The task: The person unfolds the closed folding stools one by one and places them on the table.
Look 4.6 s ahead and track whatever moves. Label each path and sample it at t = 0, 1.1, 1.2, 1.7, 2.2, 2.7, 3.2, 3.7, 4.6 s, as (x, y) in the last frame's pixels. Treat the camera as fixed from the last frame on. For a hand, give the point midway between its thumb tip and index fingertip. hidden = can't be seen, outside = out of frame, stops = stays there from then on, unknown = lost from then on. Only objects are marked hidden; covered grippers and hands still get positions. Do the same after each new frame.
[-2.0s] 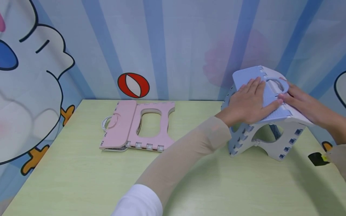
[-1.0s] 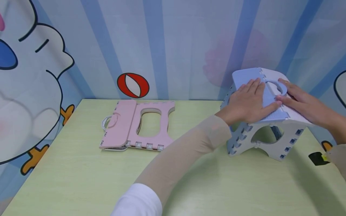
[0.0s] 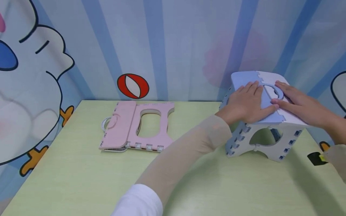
left hand: (263, 95) (263, 96) (263, 96) (259, 101) (250, 112) (239, 119) (221, 125) (200, 128) (172, 129)
right hand: (266, 91) (269, 89) (268, 89) (264, 92) (254, 103) (240, 116) (224, 127) (213, 132) (188, 141)

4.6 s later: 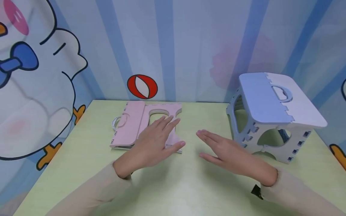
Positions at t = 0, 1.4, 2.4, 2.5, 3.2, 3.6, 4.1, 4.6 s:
left hand: (180, 129) (126, 118) (119, 118) (119, 119) (122, 121) (121, 119) (120, 118) (118, 112)
right hand: (196, 141) (176, 140) (169, 141) (168, 141) (165, 139) stops

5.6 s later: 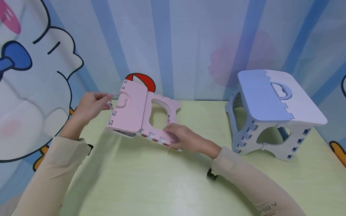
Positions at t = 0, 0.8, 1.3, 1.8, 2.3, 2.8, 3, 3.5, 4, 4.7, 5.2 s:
pink and white folding stool: (145, 115) (150, 111) (153, 109) (157, 108) (161, 107) (166, 106) (167, 105) (170, 105) (175, 104) (177, 104) (179, 104)
left hand: (117, 96) (122, 86) (127, 82) (131, 79) (138, 74) (146, 71) (148, 70) (154, 68) (162, 67) (162, 70) (156, 92)
right hand: (166, 137) (170, 137) (171, 136) (173, 136) (174, 135) (175, 133) (175, 133) (177, 132) (179, 132) (181, 132) (182, 132)

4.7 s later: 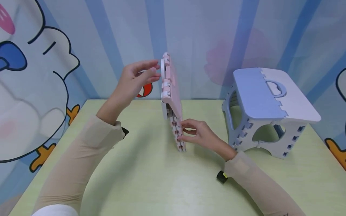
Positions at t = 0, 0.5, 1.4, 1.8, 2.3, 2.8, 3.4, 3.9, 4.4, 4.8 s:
pink and white folding stool: (173, 103) (176, 103) (180, 103) (180, 103) (180, 103) (181, 103) (179, 103) (177, 104) (175, 105) (174, 105)
left hand: (158, 69) (152, 92) (179, 126) (180, 126) (179, 126) (177, 127) (173, 126) (169, 127) (165, 127) (162, 126)
right hand: (178, 131) (179, 130) (181, 131) (181, 131) (182, 131) (183, 131) stops

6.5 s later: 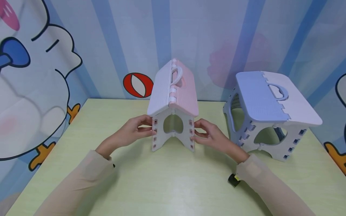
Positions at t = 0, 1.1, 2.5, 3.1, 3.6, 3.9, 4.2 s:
left hand: (157, 126) (155, 127) (154, 123) (147, 110) (150, 96) (158, 92) (163, 90)
right hand: (191, 132) (193, 132) (193, 129) (204, 110) (200, 93) (194, 88) (188, 87)

